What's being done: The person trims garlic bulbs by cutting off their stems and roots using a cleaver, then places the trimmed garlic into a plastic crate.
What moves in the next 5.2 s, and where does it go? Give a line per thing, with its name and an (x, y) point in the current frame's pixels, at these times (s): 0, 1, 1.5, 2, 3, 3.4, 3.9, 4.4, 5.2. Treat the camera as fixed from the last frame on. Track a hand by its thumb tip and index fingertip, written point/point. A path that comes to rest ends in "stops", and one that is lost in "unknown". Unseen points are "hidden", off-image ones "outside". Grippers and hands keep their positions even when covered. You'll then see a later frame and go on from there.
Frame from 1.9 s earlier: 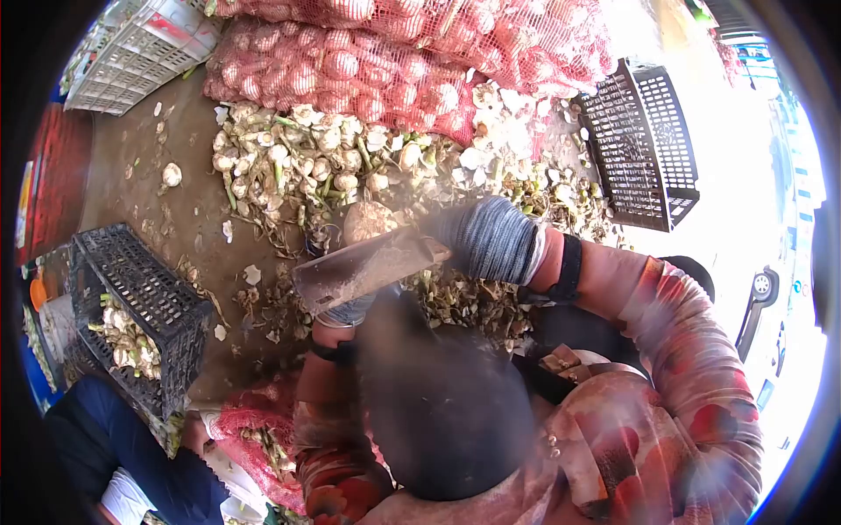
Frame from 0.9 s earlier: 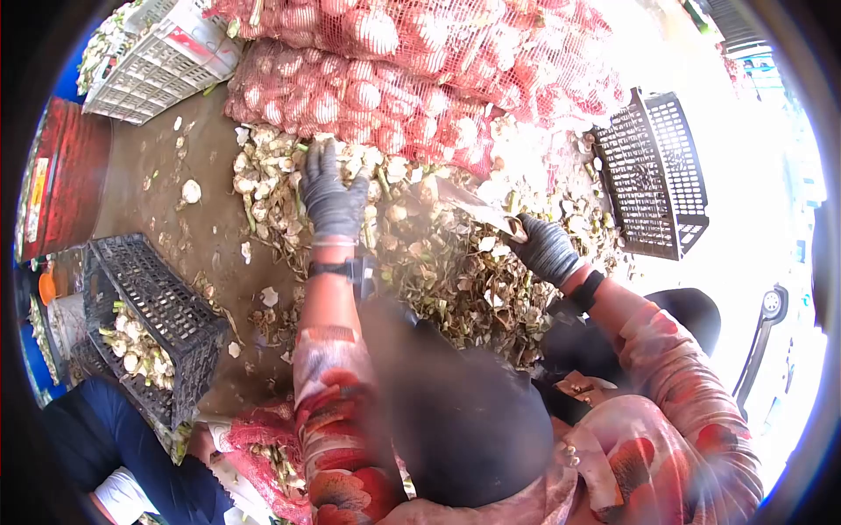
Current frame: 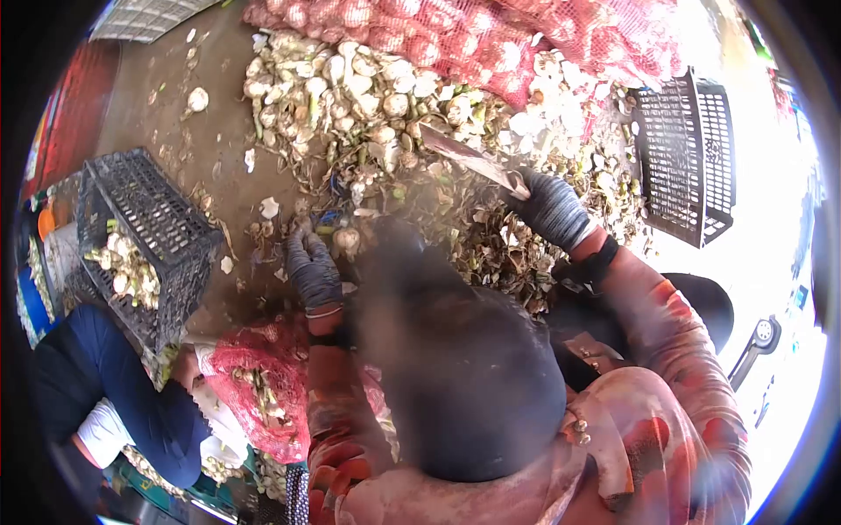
metal cleaver: (470, 159) (413, 247) (421, 112) (462, 137) (489, 110) (496, 122) (495, 128) (474, 132) (447, 202)
garlic bulb: (347, 240) (405, 218) (420, 177) (177, 243) hidden hidden hidden hidden hidden
garlic bulb: (197, 100) (197, 100) (197, 100) (197, 100) (197, 100) (234, 87) (226, 121) (217, 190) hidden
left hand: (316, 232)/(306, 222) (422, 247)/(409, 210) (417, 183)/(400, 138) (166, 258)/(163, 224) (320, 85)/(317, 62) (232, 78)/(221, 78) (345, 74)/(334, 52) (190, 196)/(225, 166) (227, 410)/(225, 402)
right hand: (500, 196)/(512, 177) (475, 226)/(466, 212) (421, 198)/(417, 164) (498, 163)/(513, 161) (523, 137)/(533, 136) (527, 146)/(542, 140) (529, 160)/(537, 149) (501, 166)/(509, 155) (494, 240)/(496, 224)

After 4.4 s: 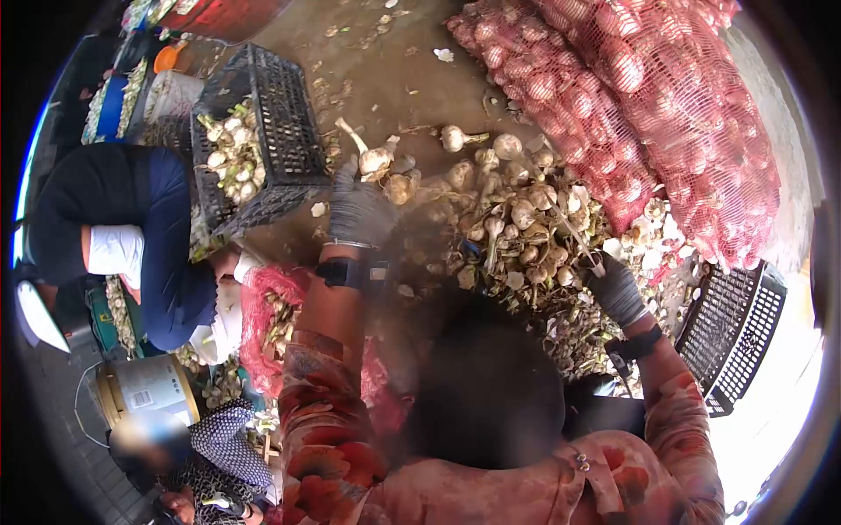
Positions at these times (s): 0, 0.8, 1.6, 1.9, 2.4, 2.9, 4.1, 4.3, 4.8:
metal cleaver: (576, 236) (531, 278) (532, 180) (555, 213) (490, 271) (575, 245) (568, 244) (554, 228) (543, 190)
garlic bulb: hidden hidden (482, 261) (504, 237) (509, 246) (331, 186) hidden hidden hidden
garlic bulb: hidden hidden (509, 145) (509, 145) (509, 145) (509, 145) (524, 154) (526, 156) (538, 227)
left hand: (352, 151)/(391, 148) (252, 320)/(255, 313) (492, 281)/(498, 247) (508, 257)/(518, 230) (503, 279)/(512, 275) (337, 210)/(362, 176) (524, 148)/(522, 126) (531, 171)/(527, 161) (531, 259)/(530, 219)
right hand: (580, 273)/(590, 268) (546, 324)/(554, 314) (497, 261)/(510, 255) (530, 268)/(539, 265) (551, 309)/(552, 293) (601, 282)/(607, 277) (576, 283)/(591, 270) (572, 272)/(584, 260) (544, 258)/(555, 252)

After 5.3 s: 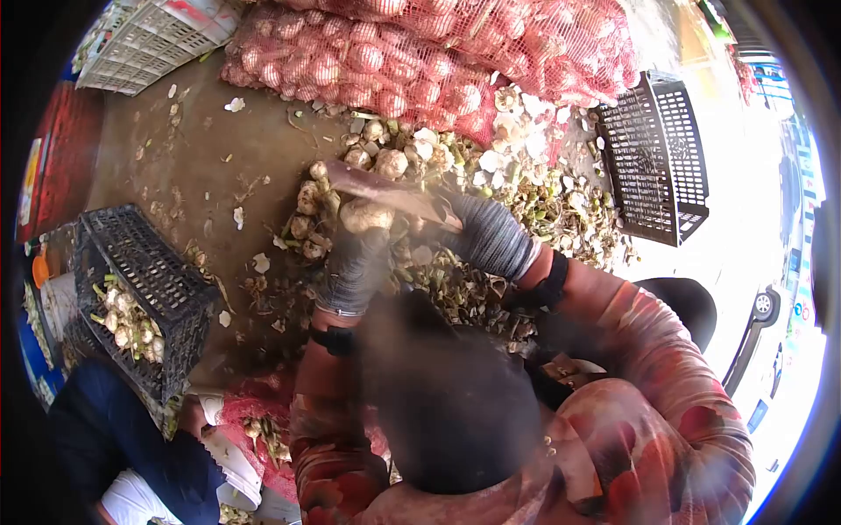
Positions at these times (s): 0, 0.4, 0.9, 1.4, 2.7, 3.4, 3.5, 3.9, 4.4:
metal cleaver: (390, 194) (383, 267) (472, 186) (437, 179) (417, 250) (390, 208) (391, 228) (458, 159) (472, 184)
garlic bulb: (367, 215) (376, 226) (184, 311) hidden hidden hidden hidden hidden hidden
garlic bulb: (319, 171) (319, 171) (319, 171) hidden (399, 229) (407, 240) hidden hidden hidden
garlic bulb: hidden hidden hidden hidden (311, 179) (311, 179) (311, 179) (311, 179) (289, 161)
left hand: (388, 230)/(386, 209) (390, 268)/(386, 246) (212, 314)/(192, 287) (340, 159)/(317, 163) (415, 261)/(404, 232) (386, 218)/(397, 201) (391, 236)/(389, 216) (147, 311)/(158, 275) (299, 170)/(281, 161)
right hand: (430, 231)/(436, 212) (467, 255)/(453, 238) (508, 216)/(518, 207) (472, 209)/(482, 196) (478, 222)/(475, 210) (439, 248)/(436, 211) (454, 244)/(459, 219) (482, 202)/(491, 196) (484, 209)/(487, 205)

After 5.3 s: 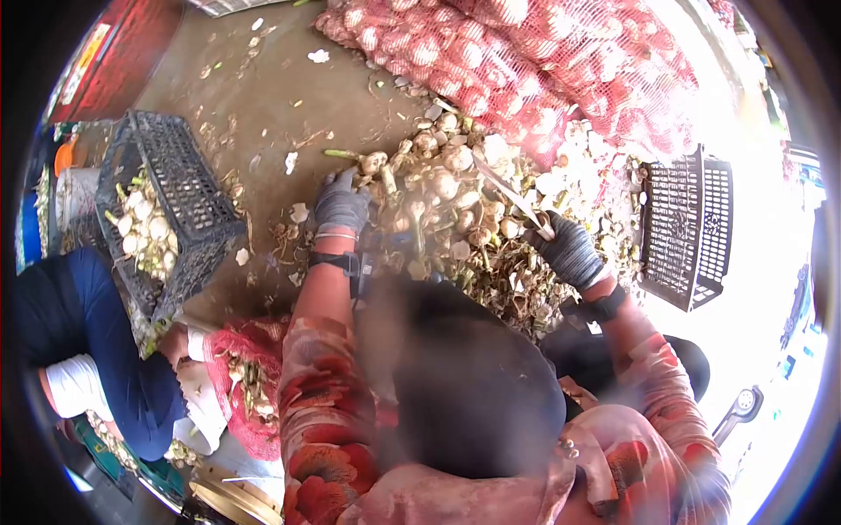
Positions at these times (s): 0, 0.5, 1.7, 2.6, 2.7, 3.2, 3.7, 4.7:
metal cleaver: (510, 194) (452, 213) (440, 235) (508, 138) (496, 163) (525, 204) (494, 207) (535, 174)
garlic bulb: hidden (386, 193) (426, 198) (480, 212) (481, 207) (369, 230) hidden hidden
garlic bulb: (373, 163) (373, 163) (373, 163) (373, 163) (373, 163) (373, 163) (377, 158) (461, 229)
left hand: (364, 187)/(349, 170) (397, 214)/(388, 198) (426, 242)/(426, 219) (490, 234)/(477, 194) (484, 220)/(479, 196) (329, 249)/(342, 192) (369, 170)/(382, 143) (490, 252)/(471, 206)
right hand: (528, 234)/(533, 226) (493, 231)/(495, 228) (520, 252)/(514, 234) (481, 227)/(484, 202) (479, 228)/(490, 197) (543, 234)/(543, 234) (517, 242)/(523, 229) (537, 220)/(536, 209)

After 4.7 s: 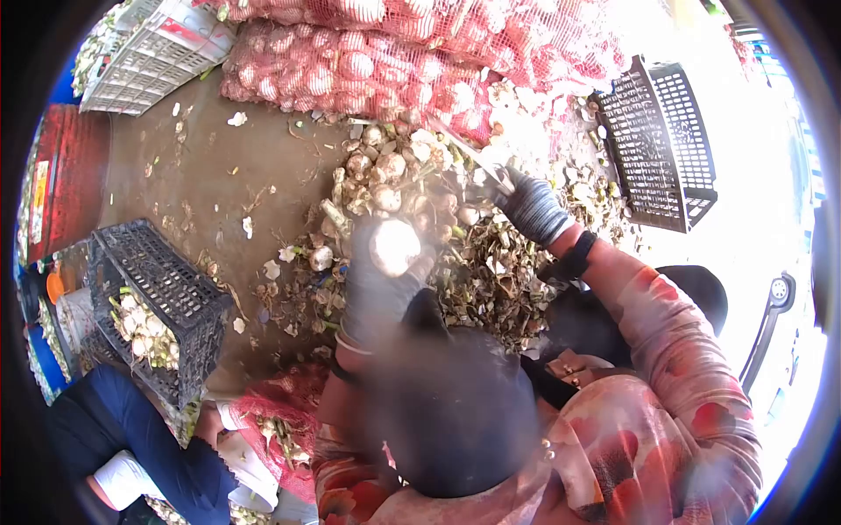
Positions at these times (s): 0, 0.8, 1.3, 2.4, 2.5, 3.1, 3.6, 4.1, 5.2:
metal cleaver: (469, 154) (461, 173) (413, 215) (438, 125) (430, 155) (381, 268) (403, 283) (379, 297) (396, 212)
garlic bulb: (394, 245) (239, 300) hidden hidden hidden hidden hidden hidden hidden
large garlic bulb: hidden hidden (339, 222) (384, 217) (375, 205) (386, 224) (398, 236) (367, 250) hidden
left hand: (432, 258)/(395, 220) (232, 288)/(230, 266) (350, 221)/(331, 216) (392, 250)/(381, 202) (393, 241)/(385, 198) (395, 261)/(388, 233) (401, 289)/(388, 255) (394, 286)/(373, 252) (326, 198)/(330, 199)
right hand: (487, 200)/(484, 188) (490, 211)/(492, 204) (447, 239)/(463, 225) (433, 213)/(433, 213) (432, 238)/(422, 233) (464, 259)/(450, 247) (470, 243)/(459, 231) (462, 274)/(445, 259) (449, 230)/(452, 212)

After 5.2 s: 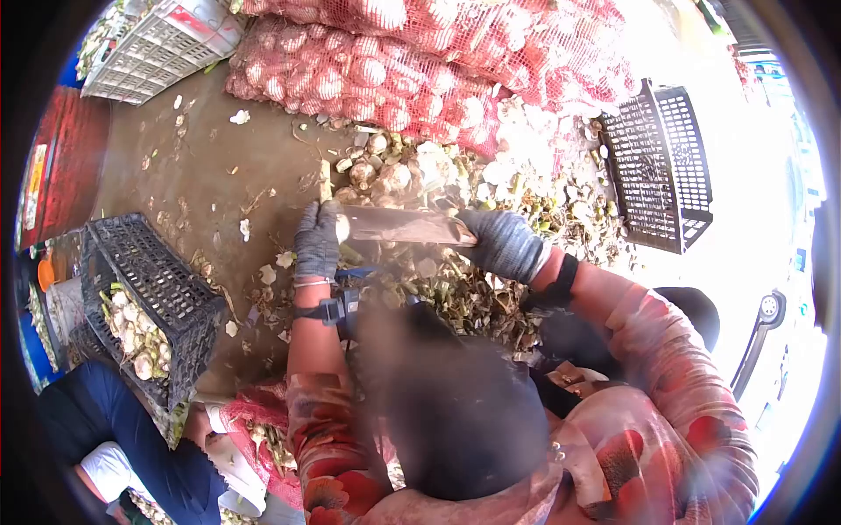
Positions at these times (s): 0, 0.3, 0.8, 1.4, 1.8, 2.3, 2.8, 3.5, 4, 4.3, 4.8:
metal cleaver: (402, 226) (446, 200) (445, 158) (392, 283) (420, 254) (455, 210) (445, 227) (453, 228) (444, 217) (450, 225) (443, 203)
garlic bulb: (336, 227) (385, 283) (384, 234) (390, 232) (402, 233) (241, 399) hidden hidden hidden hidden hidden
garlic bulb: hidden hidden hidden hidden hidden hidden hidden (322, 237) (153, 274) hidden hidden
garlic bulb: hidden hidden hidden hidden hidden hidden hidden hidden hidden (343, 227) (283, 317)
left hand: (329, 206)/(332, 207) (383, 257)/(377, 238) (402, 242)/(383, 206) (403, 274)/(394, 250) (427, 252)/(387, 219) (260, 378)/(218, 377) (296, 273)/(291, 249) (312, 221)/(315, 215) (177, 284)/(153, 262) (343, 229)/(339, 210) (277, 303)/(283, 303)
right hand: (454, 246)/(457, 229) (464, 228)/(469, 212) (432, 218)/(434, 240) (473, 274)/(462, 261) (481, 258)/(476, 243) (489, 232)/(497, 215) (483, 251)/(486, 235) (491, 251)/(495, 236) (472, 246)/(480, 225) (488, 254)/(496, 236) (465, 244)/(474, 216)

